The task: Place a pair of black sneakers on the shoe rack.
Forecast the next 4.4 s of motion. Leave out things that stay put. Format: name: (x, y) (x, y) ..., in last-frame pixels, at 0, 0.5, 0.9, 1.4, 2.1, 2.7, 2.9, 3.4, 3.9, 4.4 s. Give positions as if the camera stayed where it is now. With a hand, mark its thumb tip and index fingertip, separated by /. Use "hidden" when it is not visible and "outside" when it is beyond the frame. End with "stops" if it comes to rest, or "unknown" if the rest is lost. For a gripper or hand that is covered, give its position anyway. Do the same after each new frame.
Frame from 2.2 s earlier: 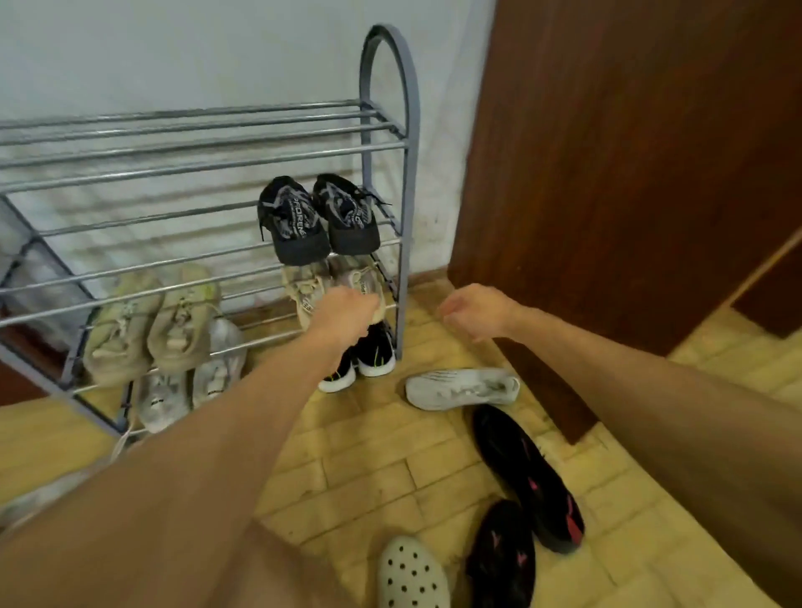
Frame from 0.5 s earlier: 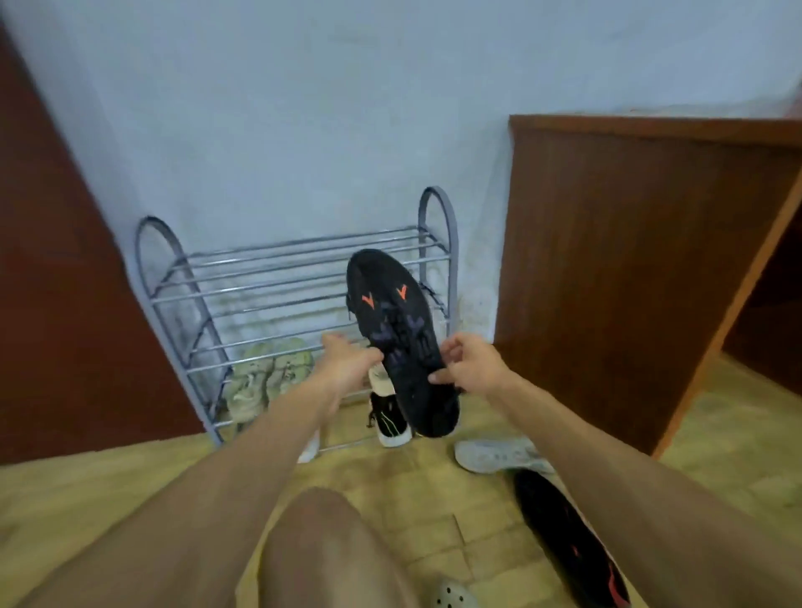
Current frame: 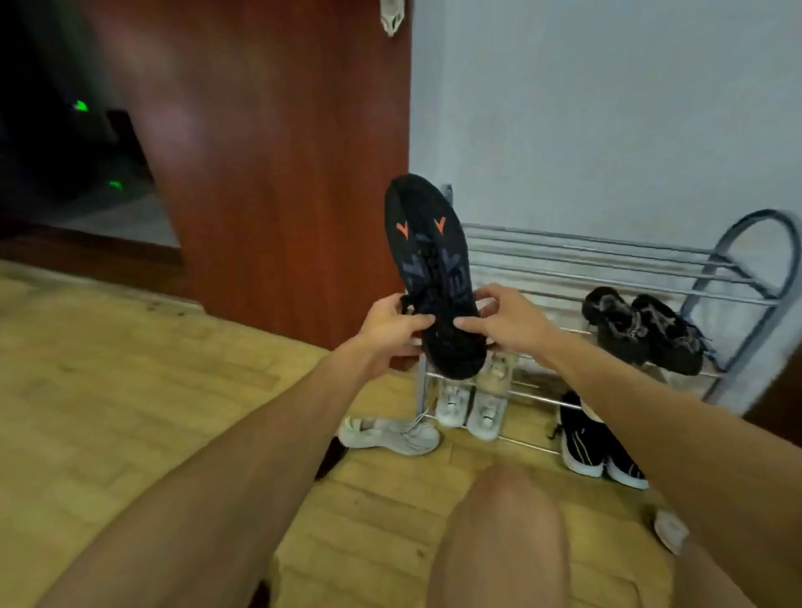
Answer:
black sneaker with orange marks: (434, 276) (310, 394) (318, 484) (330, 501) (408, 421) (535, 355) (535, 325) (521, 308) stops
black sneaker with orange marks: hidden (200, 554) (200, 554) (212, 553) (292, 426) (470, 354) (482, 319) (482, 299) (474, 306) (474, 306)
left hand: (434, 321)/(433, 304) (268, 403)/(265, 406) (201, 596)/(189, 606) (246, 600)/outside (298, 462)/(302, 456) (455, 373)/(451, 369) (469, 345)/(468, 340) (467, 305)/(470, 310) (452, 309)/(448, 307) (330, 396)/(330, 396)
right hand: (450, 320)/(464, 303) (329, 428)/(332, 425) (336, 515)/(338, 500) (347, 530)/(347, 522) (441, 441)/(443, 432) (564, 377)/(561, 374) (563, 348)/(554, 346) (530, 317)/(532, 318) (535, 308)/(544, 316) (384, 407)/(391, 401)

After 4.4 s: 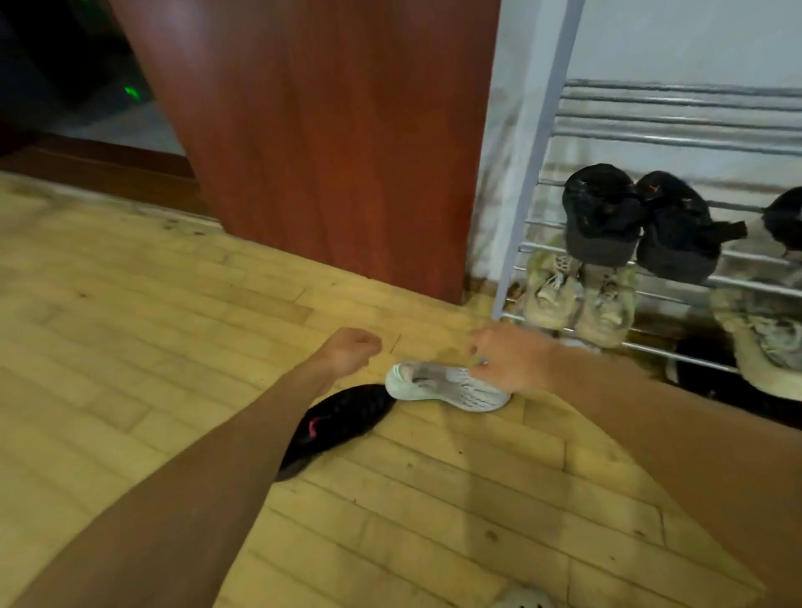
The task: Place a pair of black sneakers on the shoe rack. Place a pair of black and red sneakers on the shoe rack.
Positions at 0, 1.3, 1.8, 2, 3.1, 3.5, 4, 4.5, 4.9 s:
black and red sneaker: (336, 425) (359, 438) (593, 268) (787, 248) outside outside outside outside outside
left hand: (382, 345)/(380, 342) (363, 491)/(365, 492) (678, 373)/(657, 341) outside outside outside outside outside outside
right hand: (464, 368)/(470, 356) (513, 456)/(507, 443) (777, 386)/(752, 335) outside outside outside outside outside outside

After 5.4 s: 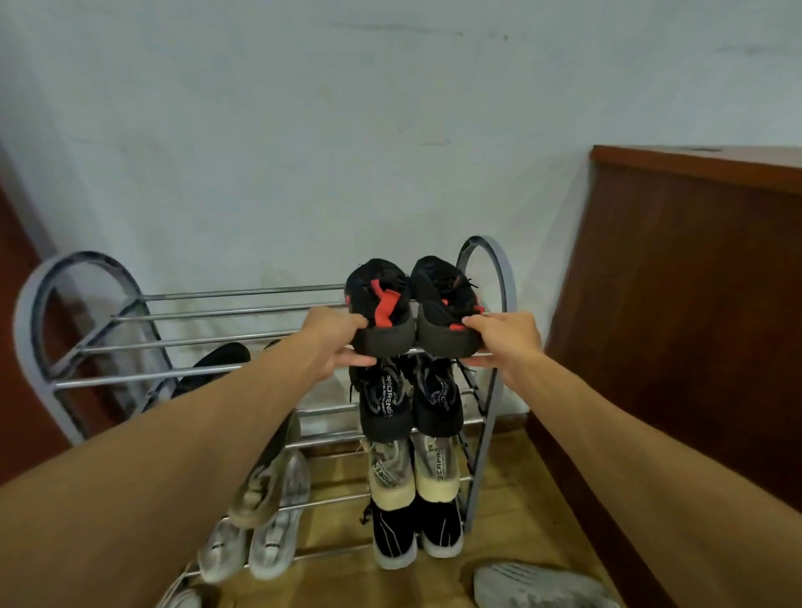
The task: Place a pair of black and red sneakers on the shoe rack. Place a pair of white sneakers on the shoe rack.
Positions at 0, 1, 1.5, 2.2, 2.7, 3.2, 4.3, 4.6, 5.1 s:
white sneaker with green trim: (543, 588) (543, 588) (538, 600) outside (482, 540) (233, 576) outside outside outside
white sneaker with green trim: (183, 598) (183, 598) (183, 598) (183, 598) (183, 598) (183, 598) outside outside outside
left hand: (371, 326)/(367, 327) (576, 532)/(580, 534) (533, 570)/(530, 578) (511, 577)/(506, 570) (424, 534)/(425, 498) outside outside outside outside
right hand: (460, 323)/(467, 324) (611, 536)/(605, 524) (582, 582)/(581, 576) outside (514, 540)/(505, 516) (266, 569)/(267, 532) outside/(193, 600) outside/(210, 601) (220, 607)/(214, 592)

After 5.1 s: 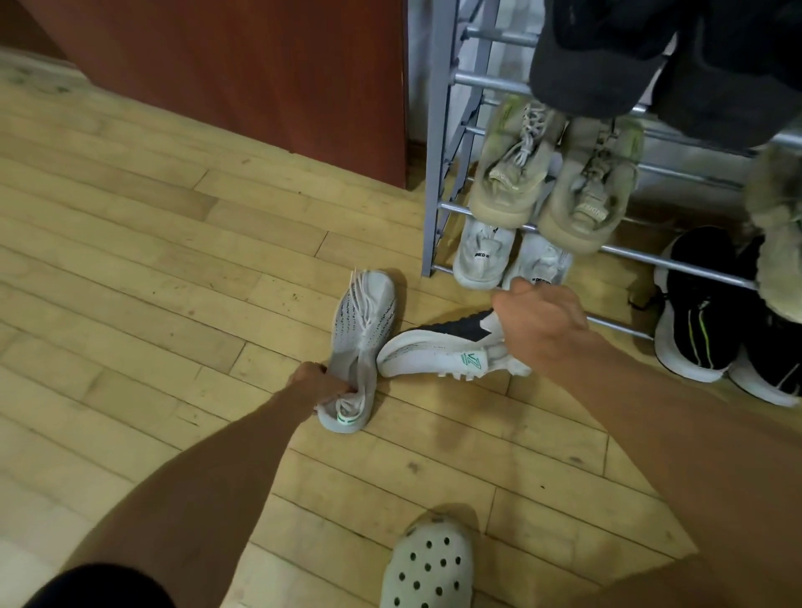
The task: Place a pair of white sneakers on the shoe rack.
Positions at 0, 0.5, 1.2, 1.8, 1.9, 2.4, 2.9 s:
white sneaker with green trim: (451, 350) (474, 370) hidden hidden hidden hidden hidden
white sneaker with green trim: (357, 351) (336, 337) hidden hidden hidden outside hidden
left hand: (355, 387)/(334, 384) (340, 405)/(338, 394) unknown
right hand: (523, 323)/(508, 302) (566, 316)/(542, 291) unknown

